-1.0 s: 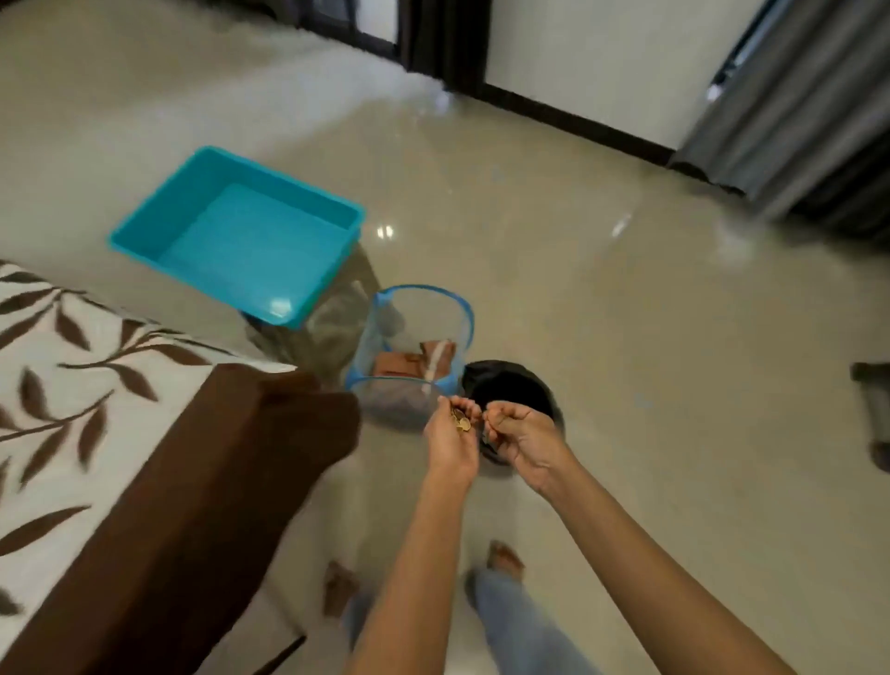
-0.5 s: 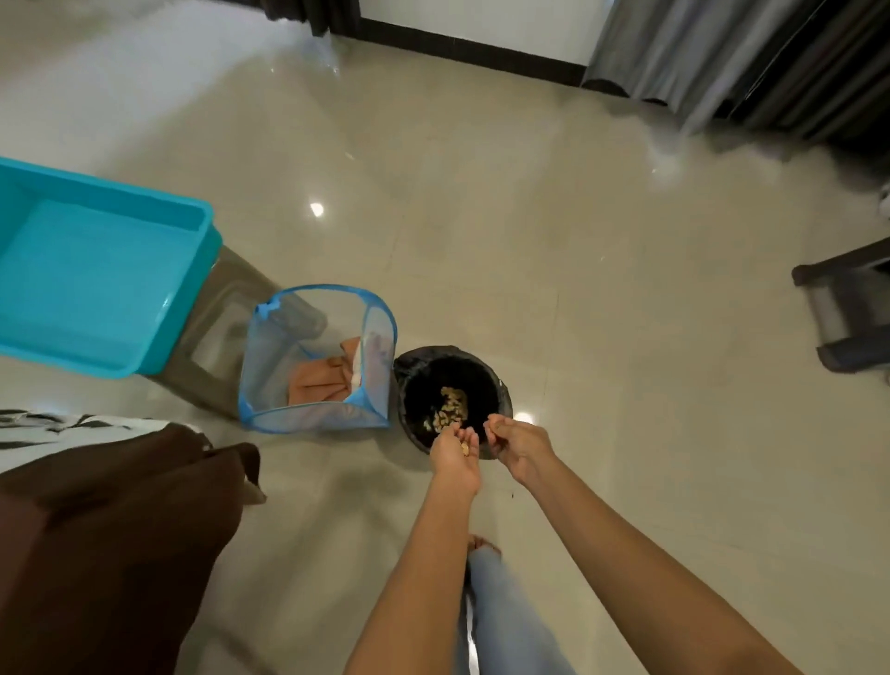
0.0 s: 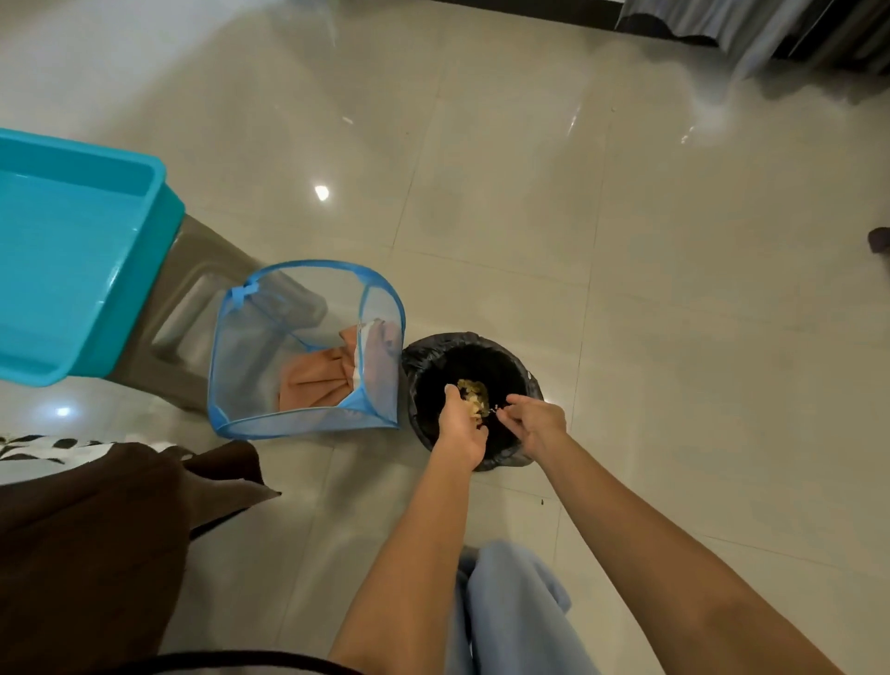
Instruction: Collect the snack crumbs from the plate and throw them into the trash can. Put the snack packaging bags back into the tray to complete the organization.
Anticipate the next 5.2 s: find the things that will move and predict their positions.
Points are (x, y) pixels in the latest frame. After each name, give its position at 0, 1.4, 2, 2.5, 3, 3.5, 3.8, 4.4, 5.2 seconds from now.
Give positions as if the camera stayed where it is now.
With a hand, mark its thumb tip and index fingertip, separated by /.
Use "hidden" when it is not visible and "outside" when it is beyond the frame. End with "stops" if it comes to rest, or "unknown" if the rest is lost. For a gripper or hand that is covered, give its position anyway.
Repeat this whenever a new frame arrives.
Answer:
handful of snack crumbs: (474, 404) (471, 548) hidden hidden hidden hidden hidden hidden hidden
left hand: (456, 386)/(462, 400) (310, 388)/(364, 380) unknown
right hand: (504, 415)/(504, 403) (451, 497)/(490, 428) unknown

